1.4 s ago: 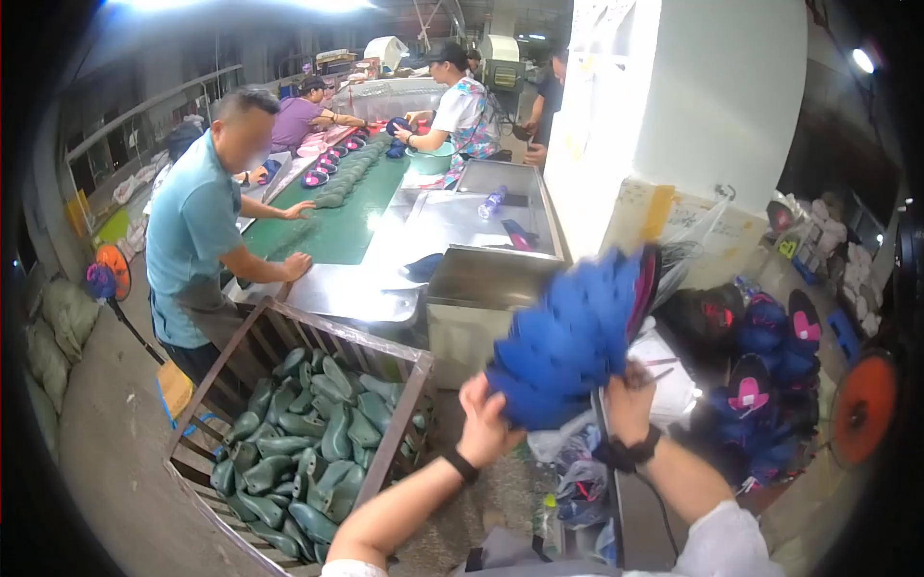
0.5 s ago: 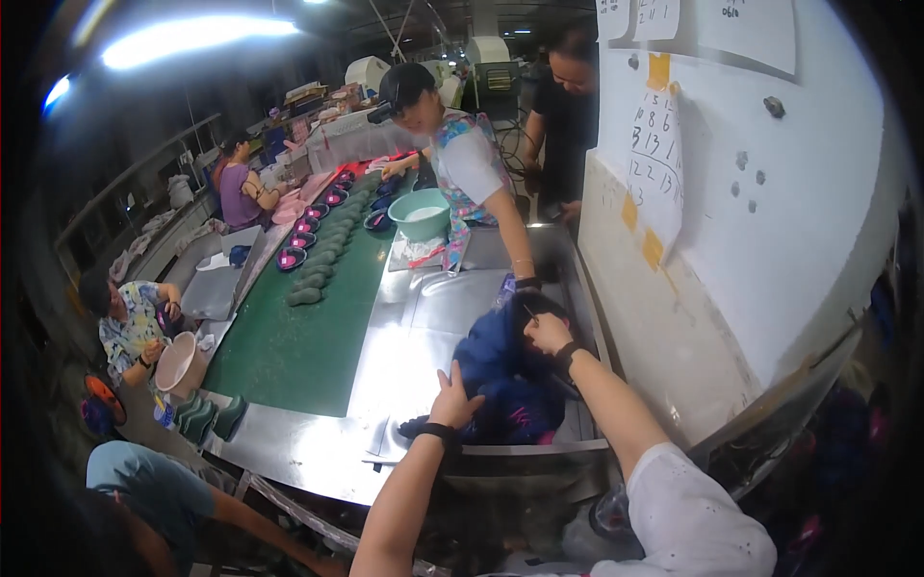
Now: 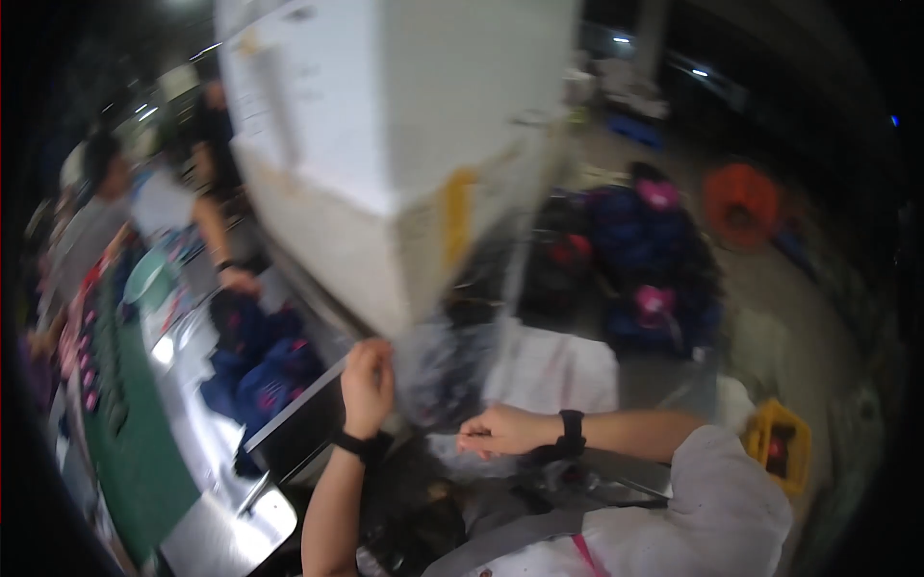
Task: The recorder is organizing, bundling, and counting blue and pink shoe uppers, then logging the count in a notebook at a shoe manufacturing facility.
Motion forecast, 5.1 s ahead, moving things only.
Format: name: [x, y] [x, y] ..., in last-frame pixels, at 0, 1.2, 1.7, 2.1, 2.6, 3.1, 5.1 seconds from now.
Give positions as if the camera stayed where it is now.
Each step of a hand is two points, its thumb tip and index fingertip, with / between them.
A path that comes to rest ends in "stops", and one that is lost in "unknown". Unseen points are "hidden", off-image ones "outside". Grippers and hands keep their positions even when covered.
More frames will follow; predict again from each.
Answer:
stack of blue shoe uppers: [657, 310] [692, 343] hidden hidden hidden hidden hidden
small black thread snips: hidden [773, 317] outside hidden hidden hidden hidden
left hand: [388, 367]/[389, 355] [712, 330]/[712, 338] unknown
right hand: [463, 441]/[464, 448] [769, 314]/[767, 313] unknown

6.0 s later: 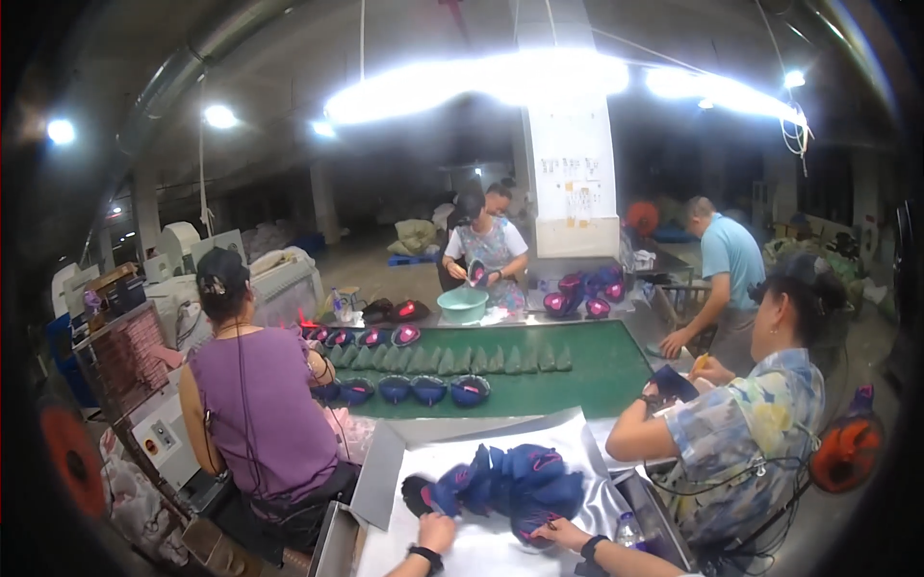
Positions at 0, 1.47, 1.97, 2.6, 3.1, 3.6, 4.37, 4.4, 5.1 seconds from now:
stack of blue shoe uppers: [502, 485] [518, 499] [518, 499] [518, 499] [518, 499] hidden hidden hidden hidden
white tie string: hidden hidden hidden hidden hidden [883, 411] [837, 329] [836, 326] [781, 293]
small black thread snips: hidden hidden hidden hidden hidden hidden [849, 328] [847, 327] [786, 287]
single blue and pink shoe upper: [592, 568] [587, 574] outside hidden hidden hidden hidden hidden hidden
left hand: [451, 528]/[448, 529] outside/[583, 574] [609, 544]/[601, 541] unknown

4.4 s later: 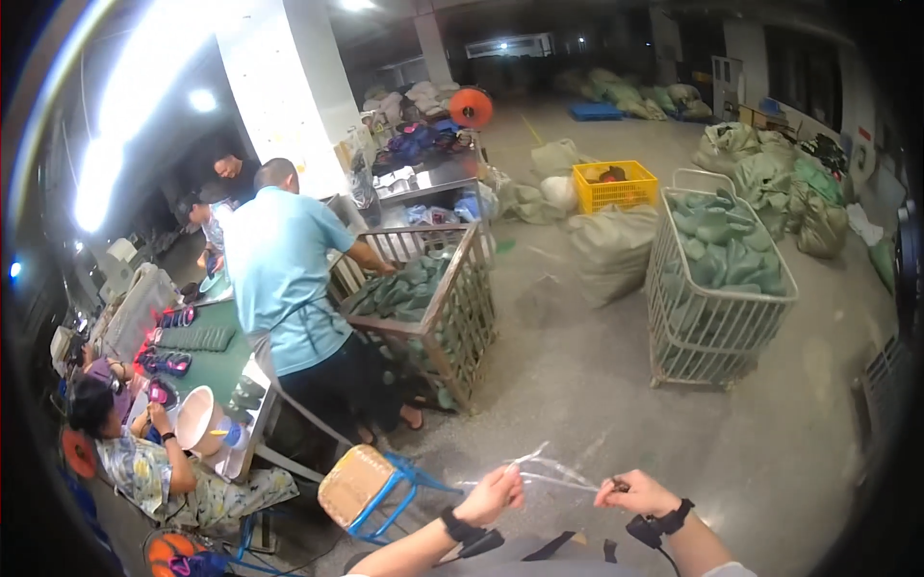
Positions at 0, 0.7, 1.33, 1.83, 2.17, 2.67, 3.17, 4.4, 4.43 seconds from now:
white tie string: [549, 470] [542, 271] [531, 194] [528, 171] [512, 172] [499, 171] hidden hidden hidden
small black thread snips: [619, 485] [559, 260] [536, 190] [542, 169] [566, 169] [580, 163] [568, 176] hidden hidden
left hand: [518, 470]/[519, 490] [539, 296]/[544, 278] [529, 196]/[535, 195] [516, 168]/[515, 172] [511, 170]/[512, 172] [499, 170]/[500, 172] [491, 177]/[488, 173] [631, 237]/[639, 240] [628, 238]/[637, 243]
right hand: [606, 500]/[595, 501] [547, 265]/[546, 274] [532, 193]/[532, 197] [539, 172]/[541, 172] [563, 169]/[564, 172] [576, 165]/[578, 168] [566, 175]/[566, 179] [611, 246]/[614, 250] [609, 247]/[612, 251]

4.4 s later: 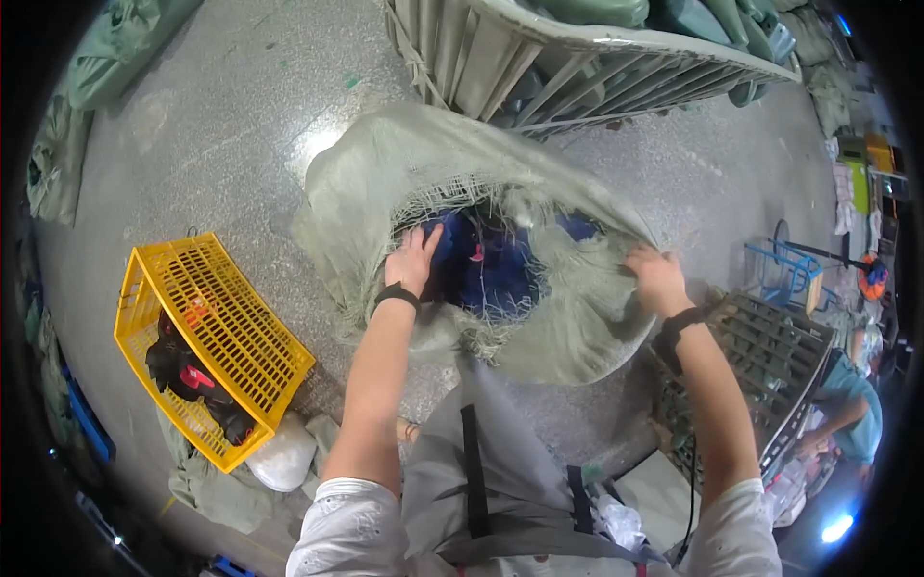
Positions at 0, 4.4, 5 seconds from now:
green woven sack: [484, 242] [435, 409] [435, 409]
left hand: [418, 258]/[435, 223] outside outside
right hand: [647, 275]/[635, 264] [644, 178]/[667, 189] unknown

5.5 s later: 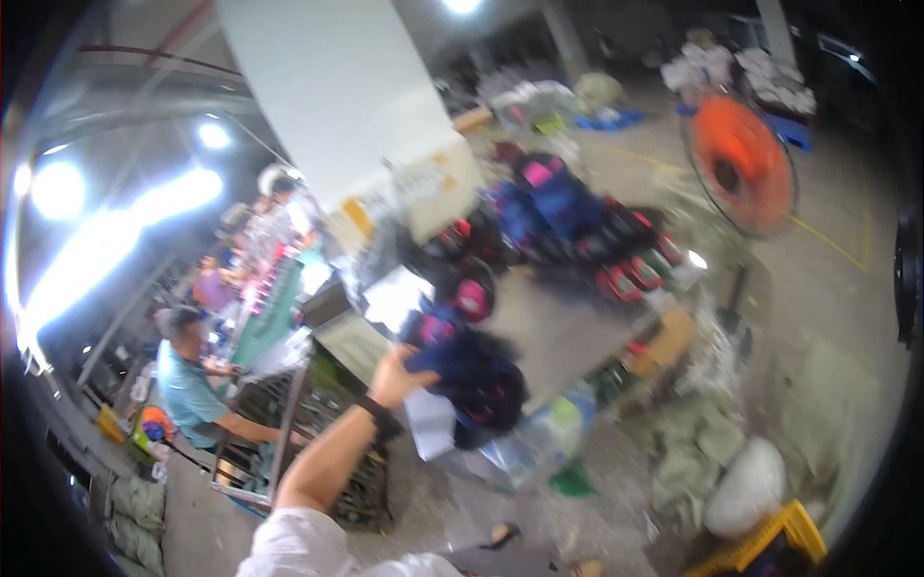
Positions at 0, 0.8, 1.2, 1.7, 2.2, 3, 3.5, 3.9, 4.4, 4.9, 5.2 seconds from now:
small black thread snips: hidden hidden hidden hidden hidden hidden hidden hidden [499, 264] [507, 249] [512, 240]
stack of blue shoe uppers: [465, 372] [417, 327] [426, 310] [403, 348] [401, 350] [399, 338] [397, 351] [397, 296] [400, 340] [379, 318] [385, 332]
stack of blue shoe uppers: outside [521, 359] [538, 343] [506, 326] [511, 320] [477, 323] [482, 321] [481, 315] [491, 327] [484, 320] [492, 322]
white tie string: hidden hidden hidden hidden hidden hidden hidden hidden [441, 321] [452, 319] [459, 317]
left hand: [434, 378]/[417, 356] [460, 416]/[449, 388] [438, 361]/[427, 361] [443, 406]/[432, 400] [467, 401]/[455, 403] [472, 371]/[484, 356] [389, 330]/[391, 333] [415, 319]/[413, 305] [381, 353]/[384, 353] [462, 328]/[457, 316] [440, 340]/[444, 326]
right hand: [648, 575]/[648, 572] [556, 379]/[573, 369] [568, 351]/[578, 326] [554, 314]/[550, 281] [516, 394]/[532, 355] [471, 288]/[467, 288] [497, 313]/[481, 312] [483, 289]/[473, 284] [499, 280]/[489, 271] [479, 280]/[465, 278] [517, 252]/[505, 252]

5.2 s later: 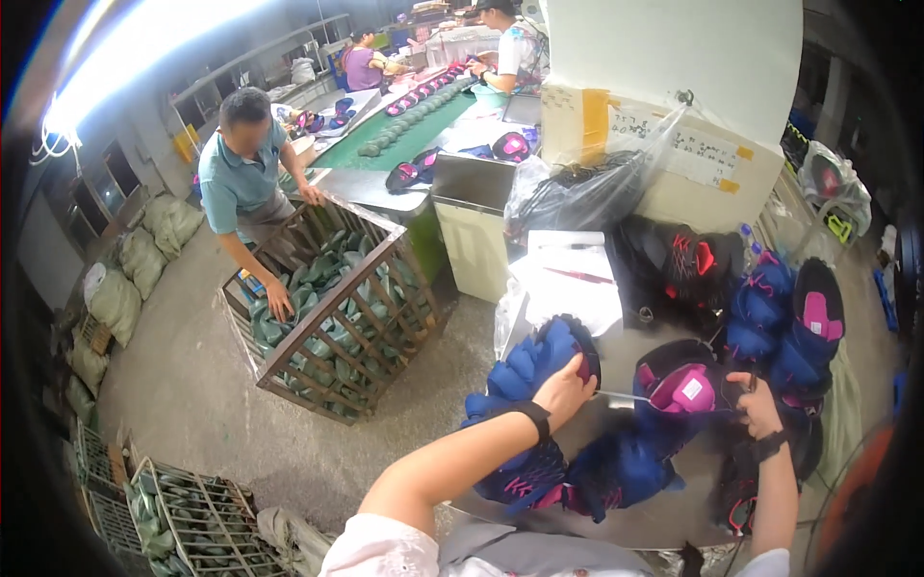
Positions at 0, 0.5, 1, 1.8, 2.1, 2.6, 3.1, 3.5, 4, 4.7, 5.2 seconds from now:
small black thread snips: [751, 384] [715, 356] hidden hidden hidden hidden hidden [746, 434] [763, 432] [641, 420] [555, 402]
stack of blue shoe uppers: [527, 404] [519, 416] [531, 416] [533, 425] [533, 413] [525, 406] [542, 406] [542, 406] [542, 406] [500, 411] [492, 408]
stack of blue shoe uppers: [642, 440] [640, 441] [622, 447] [622, 459] [623, 453] [627, 451] [621, 449] [659, 461] [667, 458] stops
white tie string: [621, 395] [628, 387] [602, 374] [598, 372] [597, 371] [609, 368] [646, 391] [705, 426] [684, 346] stops
left hand: [577, 393]/[596, 376] [610, 390]/[603, 388] [589, 373]/[583, 371] [603, 388]/[598, 387] [599, 381]/[596, 381] [614, 377]/[612, 378] [638, 402]/[635, 389] [684, 441]/[675, 427] [594, 457]/[614, 414] [471, 458]/[457, 393] [458, 465]/[456, 401]
right hand: [741, 406]/[731, 380] [711, 366]/[711, 357] [659, 372]/[649, 366] [597, 421]/[598, 415] [592, 406]/[590, 408] [631, 394]/[634, 384] [655, 385]/[657, 393] [738, 413]/[735, 430] [750, 422]/[751, 409] [560, 551]/[549, 543] [537, 396]/[545, 411]

